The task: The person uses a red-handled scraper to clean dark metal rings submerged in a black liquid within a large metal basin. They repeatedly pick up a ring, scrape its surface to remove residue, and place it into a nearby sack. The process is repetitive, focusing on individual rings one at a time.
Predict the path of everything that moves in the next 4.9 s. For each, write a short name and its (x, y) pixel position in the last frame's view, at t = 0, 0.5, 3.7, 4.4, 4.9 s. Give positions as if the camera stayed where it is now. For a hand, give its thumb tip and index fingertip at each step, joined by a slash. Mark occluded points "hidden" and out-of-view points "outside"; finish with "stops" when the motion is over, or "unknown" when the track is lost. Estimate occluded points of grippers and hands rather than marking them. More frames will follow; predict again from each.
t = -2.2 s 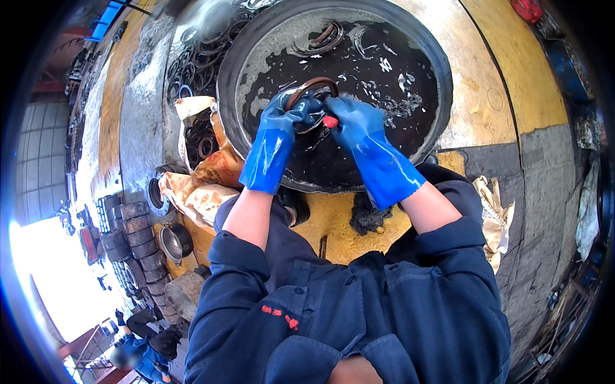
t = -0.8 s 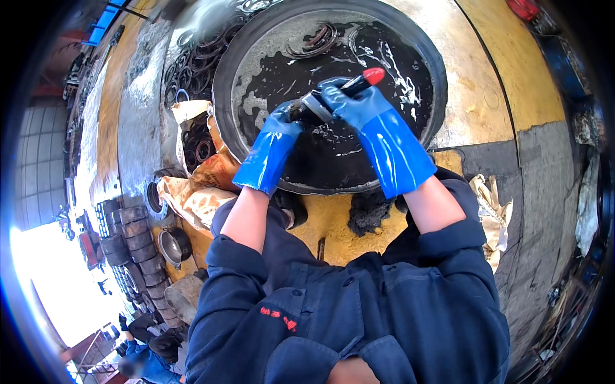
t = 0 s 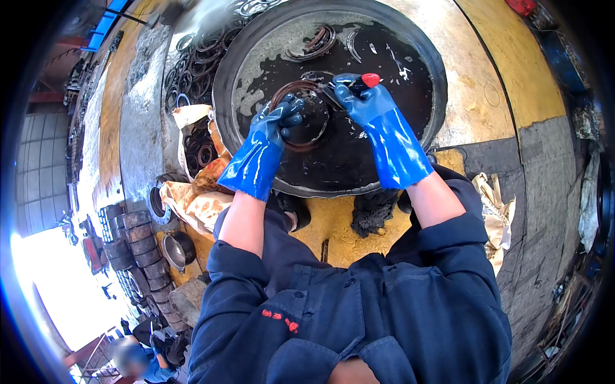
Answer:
brush with red-tipped black handle: (348, 89) (344, 125) hidden hidden (358, 101)
dark brown metal ring: (300, 116) (294, 111) (201, 229) hidden hidden
left hand: (285, 106)/(289, 99) (285, 102)/(286, 95) (183, 219)/(188, 213) (202, 225)/(207, 222) (195, 225)/(195, 224)
right hand: (339, 89)/(338, 83) (334, 119)/(335, 121) unknown

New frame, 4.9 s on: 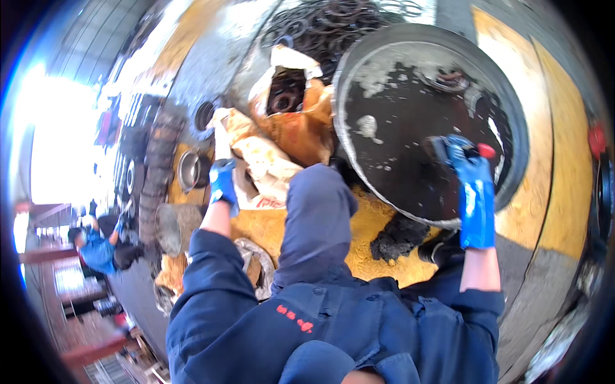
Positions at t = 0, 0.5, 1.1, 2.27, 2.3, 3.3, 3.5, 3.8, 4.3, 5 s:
brush with red-tipped black handle: (459, 150) (427, 167) (414, 177) (452, 136) (454, 136) (453, 139) (435, 140) (427, 161) (437, 149) (458, 133)
dark brown metal ring: (448, 80) (448, 80) (439, 86) (418, 153) (419, 154) (423, 146) (412, 143) (405, 146) (411, 127) (417, 142)
left hand: (235, 159)/(235, 158) (386, 85)/(380, 73) (421, 100)/(417, 95) (409, 142)/(412, 136) (410, 142)/(413, 136) (407, 134)/(410, 135) (404, 135)/(408, 136) (401, 130)/(406, 131) (386, 119)/(401, 118) (403, 123)/(408, 124)
right hand: (452, 147)/(450, 142) (425, 173)/(425, 167) (415, 183)/(417, 177) (450, 129)/(443, 129) (454, 130)/(446, 129) (454, 131)/(448, 134) (440, 131)/(431, 135) (420, 156)/(416, 154) (437, 146)/(434, 139) (457, 132)/(452, 130)

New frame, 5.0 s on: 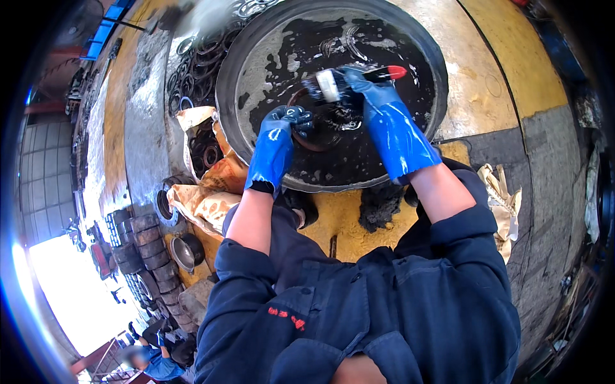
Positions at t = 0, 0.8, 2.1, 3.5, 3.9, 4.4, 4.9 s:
brush with red-tipped black handle: (352, 82) (337, 114) (333, 117) (349, 107) (348, 110) (359, 97) (347, 105)
dark brown metal ring: (316, 119) (315, 104) (314, 103) (299, 87) (317, 103) (302, 114) (295, 100)
left hand: (296, 111)/(303, 108) (303, 103)/(304, 104) (301, 98)/(298, 96) (274, 94)/(284, 90) (322, 108)/(304, 82) (288, 103)/(291, 100) (283, 98)/(285, 96)
right hand: (348, 82)/(346, 83) (341, 99)/(322, 90) (339, 107)/(324, 94) (341, 97)/(344, 104) (352, 113)/(349, 104) (346, 104)/(346, 93) (336, 108)/(338, 102)

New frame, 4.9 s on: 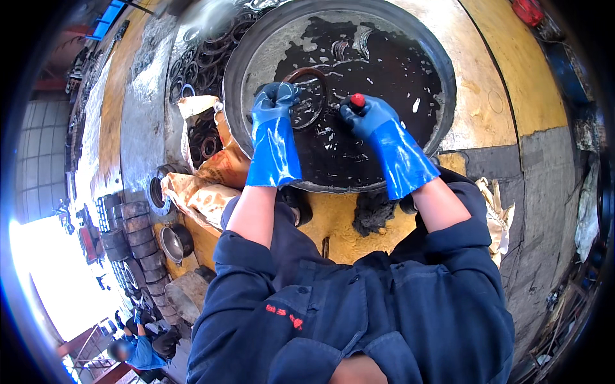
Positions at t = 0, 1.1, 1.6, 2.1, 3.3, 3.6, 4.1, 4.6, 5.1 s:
brush with red-tipped black handle: (354, 108) (324, 121) (345, 107) (334, 115) (329, 112) (339, 107) (346, 99) (340, 100) (332, 116)
dark brown metal ring: (302, 98) (324, 106) (320, 103) (326, 106) (333, 100) (326, 97) stops
left hand: (291, 94)/(293, 92) (308, 98)/(308, 94) (307, 96)/(306, 92) (308, 97)/(308, 92) (318, 95)/(316, 92) (310, 91)/(310, 89) (310, 91)/(308, 87) (311, 93)/(308, 89) (313, 95)/(309, 91)
right hand: (342, 109)/(345, 104) (329, 126)/(332, 117) (338, 113)/(341, 108) (326, 117)/(329, 115) (328, 116)/(334, 109) (330, 102)/(331, 102) (333, 105)/(336, 103) (332, 109)/(334, 102) (339, 115)/(335, 99)

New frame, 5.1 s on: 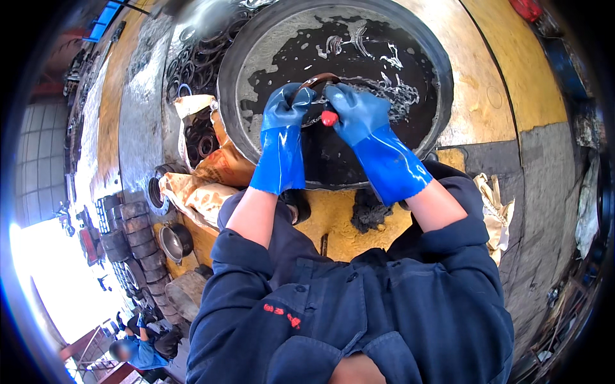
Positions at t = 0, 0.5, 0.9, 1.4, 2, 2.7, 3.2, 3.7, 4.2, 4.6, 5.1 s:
brush with red-tipped black handle: (330, 112) (335, 109) (335, 112) (352, 92) (369, 100) (363, 91) (375, 89) (330, 90) (339, 89) (346, 111) (354, 93)
dark brown metal ring: (319, 97) (325, 97) (322, 103) (325, 109) (339, 120) (323, 111) (324, 106) (305, 108) (308, 111) (298, 104) (303, 110)
left hand: (310, 92)/(306, 88) (311, 91)/(309, 87) (311, 96)/(308, 90) (324, 117)/(324, 103) (327, 117)/(331, 100) (316, 108)/(318, 104) (311, 101)/(311, 94) (295, 97)/(296, 93) (293, 95)/(297, 91) (285, 89)/(291, 85) (288, 95)/(292, 91)
right hand: (337, 111)/(332, 95) (330, 105)/(330, 104) (334, 114)/(342, 110) (350, 83)/(352, 84) (354, 104)/(359, 107) (347, 93)/(345, 90) (363, 82)/(361, 86) (326, 92)/(320, 78) (330, 92)/(326, 76) (335, 109)/(336, 111) (343, 95)/(344, 89)

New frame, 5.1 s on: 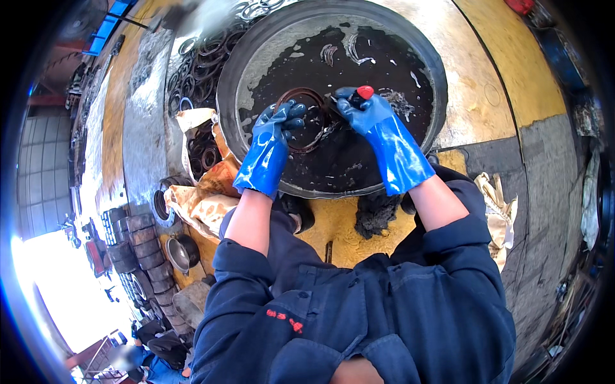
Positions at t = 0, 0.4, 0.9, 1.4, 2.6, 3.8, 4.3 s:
brush with red-tipped black handle: (350, 102) (347, 104) (336, 125) (358, 106) (345, 97) (346, 112) (354, 114)
dark brown metal ring: (301, 121) (304, 117) (300, 115) (311, 103) (305, 121) (302, 113) (306, 97)
left hand: (286, 107)/(289, 103) (289, 106)/(294, 101) (286, 102)/(291, 98) (283, 97)/(290, 91) (292, 108)/(296, 100) (290, 103)/(292, 96) (278, 95)/(286, 84)
right hand: (339, 104)/(339, 98) (338, 108)/(336, 103) (331, 112)/(329, 113) (341, 105)/(345, 109) (341, 98)/(339, 92) (339, 110)/(339, 108) (341, 108)/(343, 112)

